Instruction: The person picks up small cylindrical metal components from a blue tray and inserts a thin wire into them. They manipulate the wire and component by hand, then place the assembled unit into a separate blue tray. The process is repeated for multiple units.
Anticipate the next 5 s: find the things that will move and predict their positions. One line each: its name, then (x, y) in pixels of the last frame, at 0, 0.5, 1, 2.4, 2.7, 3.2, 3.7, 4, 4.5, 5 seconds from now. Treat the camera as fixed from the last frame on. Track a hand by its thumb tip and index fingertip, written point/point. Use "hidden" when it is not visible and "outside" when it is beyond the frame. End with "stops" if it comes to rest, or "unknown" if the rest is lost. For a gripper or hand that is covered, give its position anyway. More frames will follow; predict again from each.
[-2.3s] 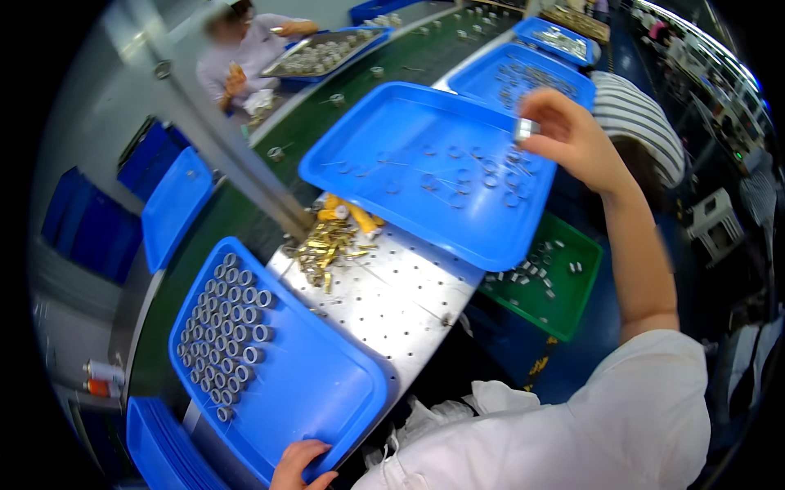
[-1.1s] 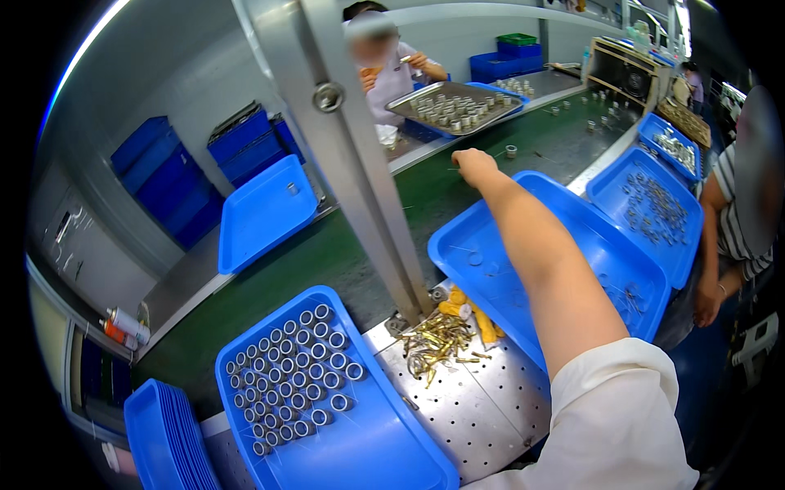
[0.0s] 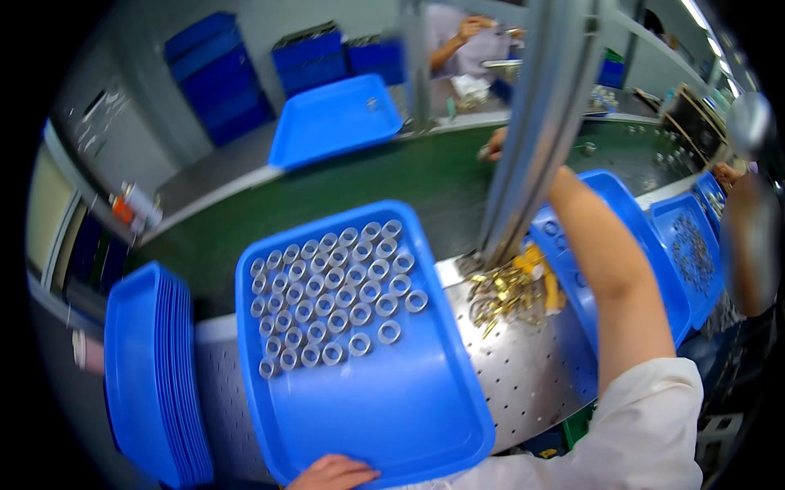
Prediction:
silver metal cylinder with wire: (487, 153) (456, 332) (410, 335) (415, 330) (409, 326) (380, 333) (362, 338) (356, 337) (378, 331) (395, 328)
left hand: outside/(372, 475) outside/(385, 469) outside/(380, 462) (413, 334)/(416, 318) (406, 335)/(408, 312) (322, 359)/(324, 349) (330, 366)/(331, 349) (338, 357)/(340, 347) (338, 365)/(338, 349) (336, 387)/(336, 372)
right hand: (495, 167)/(490, 158) (500, 330)/(483, 322) (443, 333)/(426, 323) (445, 340)/(430, 332) (438, 334)/(430, 327) (421, 344)/(413, 334) (381, 346)/(371, 338) (376, 346)/(371, 339) (396, 344)/(387, 331) (418, 335)/(412, 324)

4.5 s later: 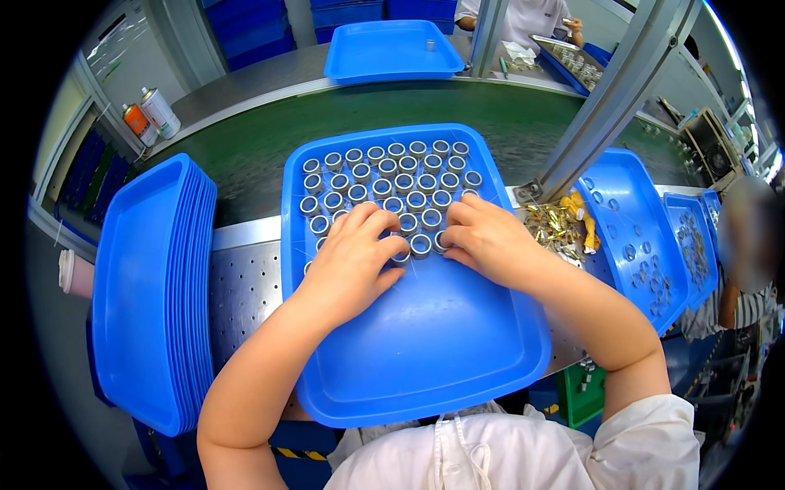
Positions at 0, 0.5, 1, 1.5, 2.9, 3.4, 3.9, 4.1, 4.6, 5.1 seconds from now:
silver metal cylinder with wire: hidden (467, 238) (491, 232) stops
silver metal cylinder with wire: (442, 241) (466, 237) stops
silver cylinder with gold band and wire: hidden hidden hidden hidden (642, 123) (583, 198) (443, 283) (429, 309) (431, 328) (434, 329)
left hand: (395, 275)/(401, 255) (396, 297)/(403, 276) (401, 374)/(413, 358) (429, 419)/(451, 392) (440, 420)/(453, 394) (455, 408)/(473, 383) (411, 321)/(414, 288) (422, 339)/(414, 306) (417, 347)/(416, 333) (419, 348)/(416, 333)
right hand: (454, 259)/(449, 244) (475, 253)/(472, 240) (595, 250)/(593, 241) (623, 143)/(620, 138) (645, 138)/(648, 124) (582, 214)/(586, 206) (463, 296)/(461, 282) (452, 327)/(448, 313) (506, 249)/(506, 236) (503, 252)/(501, 238)

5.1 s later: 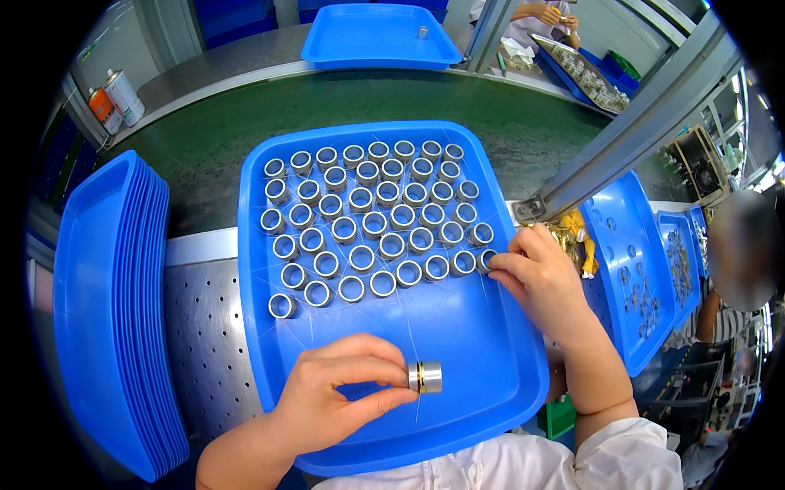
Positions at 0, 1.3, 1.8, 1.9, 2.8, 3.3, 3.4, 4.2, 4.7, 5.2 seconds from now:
silver cylinder with gold band and wire: (426, 377) (448, 339) (443, 341) (441, 341) (437, 352) (433, 352) (433, 347) (433, 347) (437, 352) (439, 347)
left hand: (408, 399)/(404, 382) (422, 368)/(436, 344) (420, 364)/(429, 345) (413, 365)/(424, 345) (418, 365)/(418, 348) (412, 361)/(413, 349) (411, 357)/(414, 342) (412, 364)/(414, 346) (413, 369)/(418, 350) (414, 368)/(420, 347)
right hand: (500, 279)/(500, 264) (457, 361)/(459, 326) (447, 369)/(452, 321) (446, 366)/(455, 325) (437, 375)/(452, 348) (438, 369)/(447, 346) (439, 367)/(447, 345) (438, 366)/(445, 334) (435, 372)/(452, 347) (435, 369)/(456, 341)

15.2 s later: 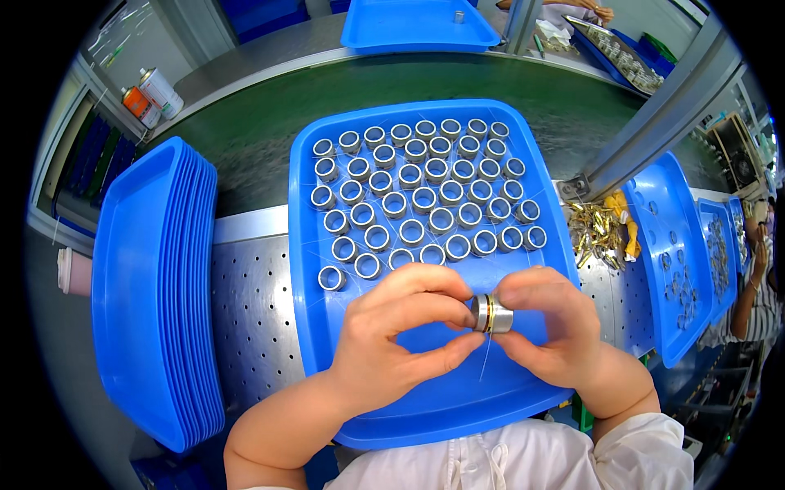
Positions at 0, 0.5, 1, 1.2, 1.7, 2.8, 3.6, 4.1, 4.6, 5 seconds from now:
silver cylinder with gold band and wire: (492, 314) (495, 344) (488, 384) (489, 386) (489, 377) (486, 338) (485, 348) stops
left hand: (463, 342)/(469, 320) (472, 373)/(468, 333) (468, 400)/(466, 353) (469, 400)/(467, 353) (470, 392)/(466, 347) (473, 366)/(477, 313) (468, 377)/(479, 324) (472, 378)/(478, 323) (471, 375)/(476, 324) (471, 381)/(476, 333)
right hand: (488, 337)/(505, 300) (489, 361)/(495, 326) (478, 398)/(475, 363) (478, 399)/(477, 367) (477, 394)/(476, 360) (492, 363)/(493, 311) (490, 362)/(497, 325) (493, 362)/(498, 325) (489, 363)/(497, 328) (490, 365)/(497, 333)

